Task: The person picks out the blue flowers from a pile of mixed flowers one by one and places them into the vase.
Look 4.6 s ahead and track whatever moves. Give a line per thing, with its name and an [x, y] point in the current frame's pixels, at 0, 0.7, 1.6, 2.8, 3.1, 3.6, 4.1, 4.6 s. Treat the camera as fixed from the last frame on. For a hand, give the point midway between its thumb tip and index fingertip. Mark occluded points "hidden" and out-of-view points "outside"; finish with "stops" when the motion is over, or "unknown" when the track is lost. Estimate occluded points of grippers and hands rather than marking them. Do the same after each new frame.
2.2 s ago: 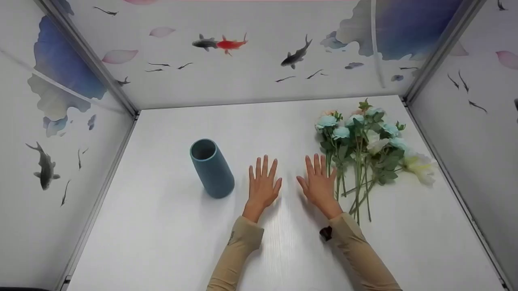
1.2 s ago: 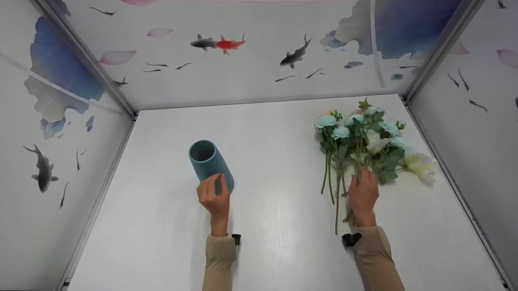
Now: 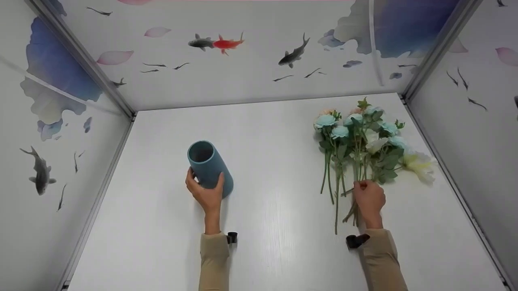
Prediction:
teal ceramic vase: [210, 171] [211, 170] [216, 169] [225, 169] [229, 168] [236, 168] [240, 167] [240, 167]
light blue artificial flower stem: [360, 141] [361, 140] [358, 128] [342, 126] [339, 126] [333, 125] [327, 125] [321, 125]
left hand: [212, 171] [212, 171] [217, 170] [226, 170] [230, 170] [237, 170] stops
right hand: [359, 184] [359, 181] [355, 176] [340, 176] [339, 176] [335, 177] [329, 177] [325, 178]

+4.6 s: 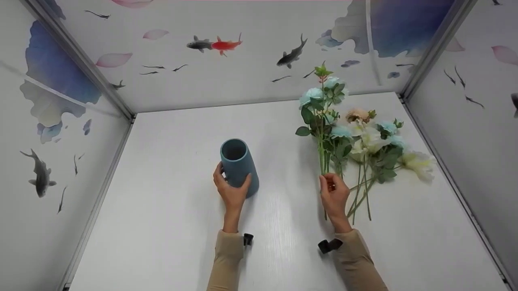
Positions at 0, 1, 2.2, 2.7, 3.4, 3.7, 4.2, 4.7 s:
teal ceramic vase: [240, 167] [253, 165] [257, 168] stops
light blue artificial flower stem: [320, 124] [311, 124] [302, 127] [297, 129] [293, 131] [292, 132] [292, 130] [289, 124]
left hand: [240, 170] [254, 167] [286, 166] [301, 158] [302, 159] [302, 159] [301, 159] [297, 152]
right hand: [324, 178] [317, 179] [311, 183] [307, 186] [303, 187] [302, 188] [303, 188] [316, 190]

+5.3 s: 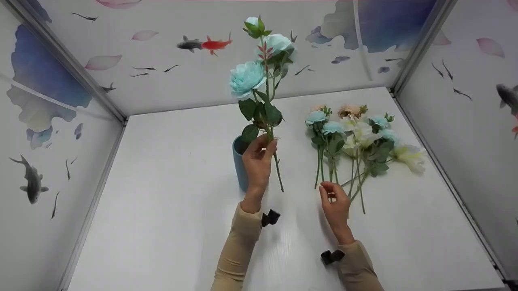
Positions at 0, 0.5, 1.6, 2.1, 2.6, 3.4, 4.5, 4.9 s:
light blue artificial flower stem: [265, 114] [254, 107] [211, 101] [176, 108] [170, 105] [189, 102] [205, 105] [213, 108]
left hand: [278, 140] [269, 133] [240, 123] [224, 125] [212, 125] [223, 127] [232, 131] [232, 133]
right hand: [324, 186] [337, 190] [341, 194] [339, 197] [336, 198] [335, 198] [333, 198] [335, 193]

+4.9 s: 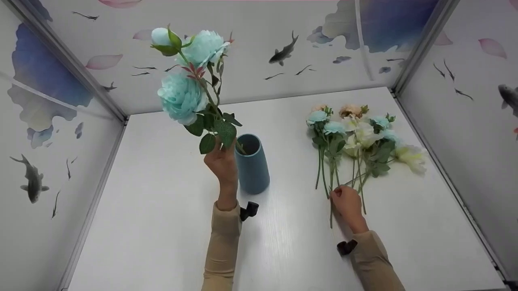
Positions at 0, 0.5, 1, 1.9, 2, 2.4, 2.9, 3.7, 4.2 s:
light blue artificial flower stem: [215, 107] [220, 109] [227, 110] [233, 113] [233, 114] [237, 118] [241, 123] stops
left hand: [234, 133] [235, 137] [239, 138] [244, 141] [244, 141] [245, 143] [248, 145] [247, 146] [244, 147]

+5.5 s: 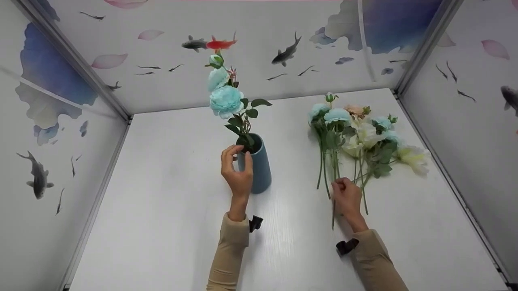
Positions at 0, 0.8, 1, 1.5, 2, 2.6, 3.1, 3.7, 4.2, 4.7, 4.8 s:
light blue artificial flower stem: [333, 137] [331, 131] [331, 130] [330, 128] [328, 128] [325, 126] [317, 129] [309, 130] [304, 131] [300, 133] [299, 133]
left hand: [250, 151] [272, 157] [278, 159] [286, 160] [288, 161] [292, 161] [293, 161] [297, 160] stops
right hand: [337, 183] [334, 180] [333, 179] [332, 180] [330, 179] [326, 180] [317, 183] [311, 185] [308, 186] [304, 186] [303, 187]

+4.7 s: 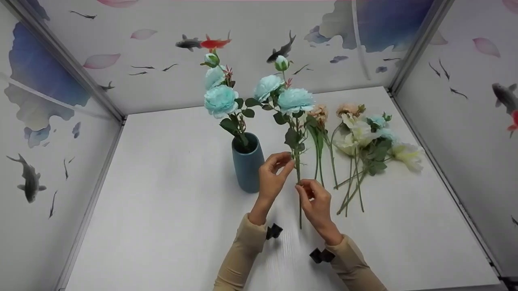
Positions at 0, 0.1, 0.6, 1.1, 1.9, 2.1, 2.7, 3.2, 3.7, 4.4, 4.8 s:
light blue artificial flower stem: [295, 132] [295, 132] [294, 133] [293, 133] [301, 134] [300, 134] [296, 132] [286, 128] [278, 125] [262, 119] [258, 118]
left hand: [296, 159] [296, 160] [298, 161] [299, 161] [306, 161] [306, 161] [300, 158] [292, 156] [286, 151] [273, 145] [268, 144]
right hand: [300, 185] [300, 185] [299, 186] [299, 187] [303, 187] [306, 186] [309, 185] [321, 186] [336, 186] [347, 188] [348, 190]

